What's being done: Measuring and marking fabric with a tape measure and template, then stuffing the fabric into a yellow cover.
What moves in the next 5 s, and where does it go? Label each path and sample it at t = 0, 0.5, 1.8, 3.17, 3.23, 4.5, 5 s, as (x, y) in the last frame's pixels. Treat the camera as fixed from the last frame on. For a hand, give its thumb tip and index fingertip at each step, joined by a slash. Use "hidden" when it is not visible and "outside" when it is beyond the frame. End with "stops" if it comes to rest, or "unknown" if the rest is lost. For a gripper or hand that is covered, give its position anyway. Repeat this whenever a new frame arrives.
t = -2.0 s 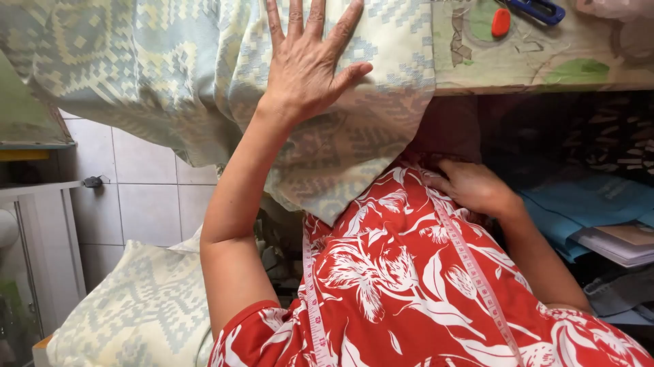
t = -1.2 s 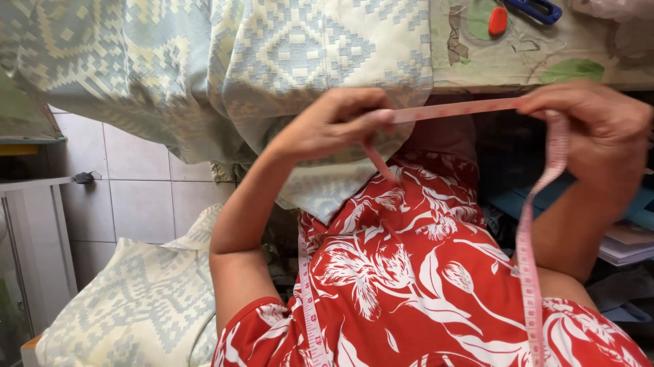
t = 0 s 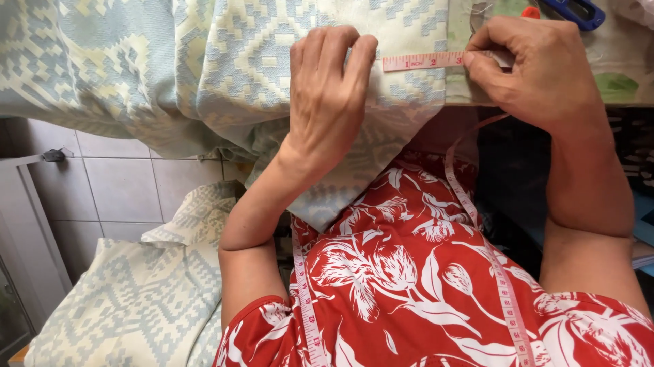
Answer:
pale blue and cream patterned fabric: (240, 76) (240, 76) (240, 76) (240, 76) (240, 76) (216, 40) (218, 39)
pink tape measure: (450, 60) (454, 67) (473, 75) (453, 199) (454, 199) (473, 237) (473, 237)
red tailor's chalk: (530, 12) (530, 12) (524, 28) (411, 64) (409, 65) hidden hidden
left hand: (349, 48)/(363, 53) (416, 110)/(429, 78) (456, 125)/(437, 77) (433, 116)/(432, 82) (433, 117)/(432, 82) (422, 42)/outside (422, 42)/outside
right hand: (472, 56)/(473, 59) (486, 59)/(490, 59) (519, 41)/(541, 13) (418, 54)/(415, 52) (416, 53)/(415, 51) outside unknown

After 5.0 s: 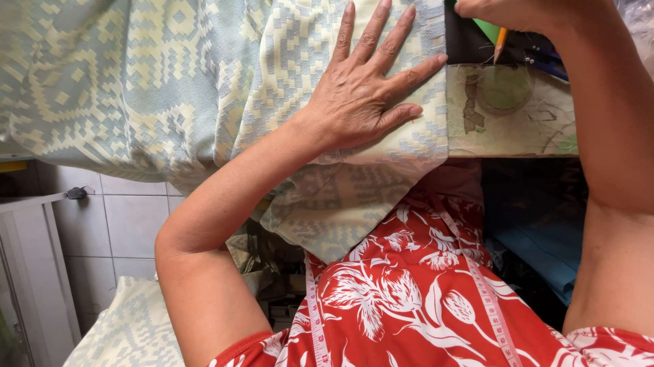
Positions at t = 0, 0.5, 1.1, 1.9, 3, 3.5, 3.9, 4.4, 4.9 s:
pale blue and cream patterned fabric: (250, 102) (249, 109) (256, 104) (258, 106) stops
green card template: (487, 30) (495, 33) (482, 41) (458, 54) (436, 46) (420, 59) stops
left hand: (424, 110)/(448, 57) (421, 106)/(438, 61) (420, 105)/(436, 56) (418, 105)/(407, 38) (404, 78)/(396, 29) (394, 63)/(391, 34) (389, 68)/(403, 48) (392, 69)/(400, 50) (392, 108)/(404, 46)

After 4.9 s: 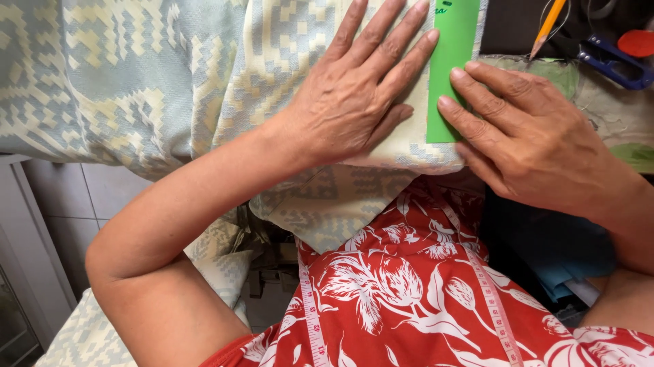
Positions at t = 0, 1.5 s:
pale blue and cream patterned fabric: (250, 92) (221, 55)
green card template: (452, 56) (461, 3)
left hand: (412, 111)/(437, 34) (420, 45)/(418, 14)
right hand: (453, 142)/(444, 103) (448, 91)/(455, 36)

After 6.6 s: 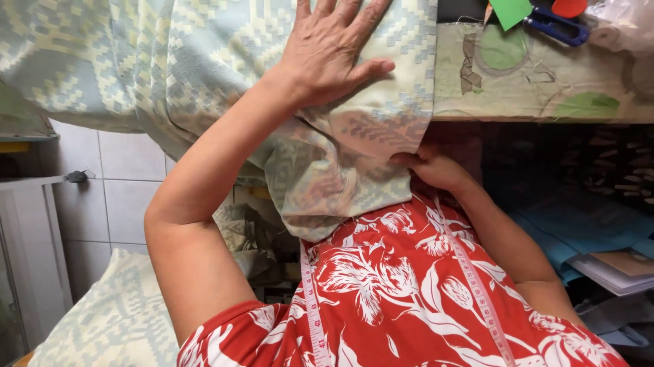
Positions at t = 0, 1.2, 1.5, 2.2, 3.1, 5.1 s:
pale blue and cream patterned fabric: (250, 76) (261, 87) stops
pink tape measure: (468, 270) (499, 125) (499, 124) (442, 83) stops
red tailor's chalk: (569, 7) (569, 7) (569, 7) hidden hidden (464, 36)
left hand: (397, 67)/outside (382, 143)/(390, 156) (358, 129)/(347, 131) (366, 64)/(373, 64) (446, 118)/(435, 77) (422, 109)/(428, 76)
right hand: (394, 161)/(389, 150) (591, 120)/(562, 129) (593, 122)/(583, 107) (463, 75)/(462, 75) (469, 78)/(470, 76) (469, 35)/(476, 27)

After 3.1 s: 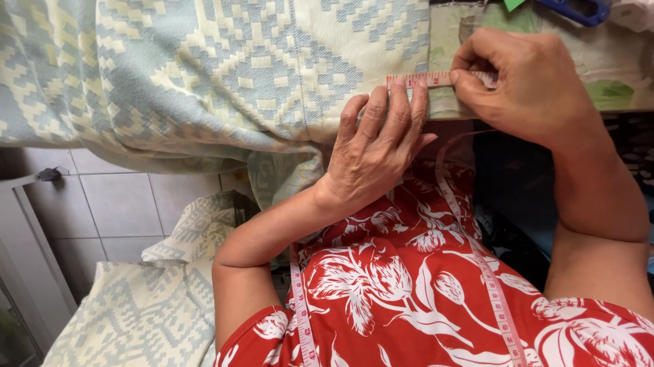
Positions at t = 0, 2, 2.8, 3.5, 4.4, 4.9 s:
pale blue and cream patterned fabric: (230, 87) (230, 87) (230, 87) (230, 87) (207, 60) (209, 60)
pink tape measure: (434, 80) (438, 81) (440, 215) (463, 245) stops
red tailor's chalk: hidden (455, 32) (380, 69) hidden hidden outside
green card template: (513, 4) (513, 4) (513, 4) (513, 4) outside outside
left hand: (436, 132)/(422, 85) (408, 127)/(414, 84) (404, 130)/(403, 91) (425, 195)/(421, 185) (423, 58)/outside (397, 30)/outside
right hand: (462, 75)/(464, 72) (463, 30)/(471, 20) (393, 58)/(392, 54) outside outside outside

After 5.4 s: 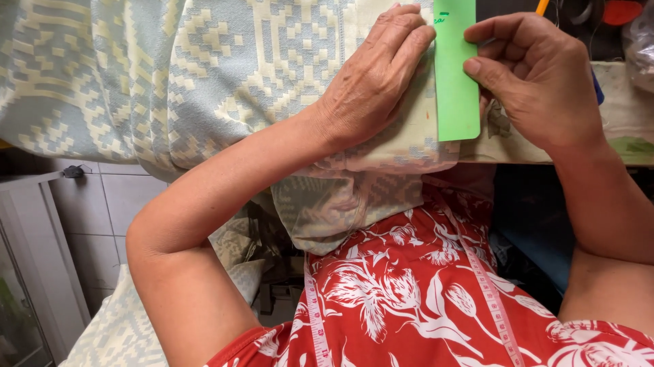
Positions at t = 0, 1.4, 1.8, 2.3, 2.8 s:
pale blue and cream patterned fabric: (250, 92) (265, 100) (259, 84) (260, 85) (259, 77)
green card template: (457, 61) (443, 62) (445, 39) (445, 32) (443, 13)
left hand: (418, 52)/(434, 30) (422, 99)/(438, 59) (416, 119)/(425, 99) (421, 106)/(424, 88) (417, 75)/(423, 56)
right hand: (465, 64)/(471, 35) (433, 125)/(441, 105) (432, 125)/(437, 83) (432, 111)/(436, 71) (432, 81)/(437, 44)

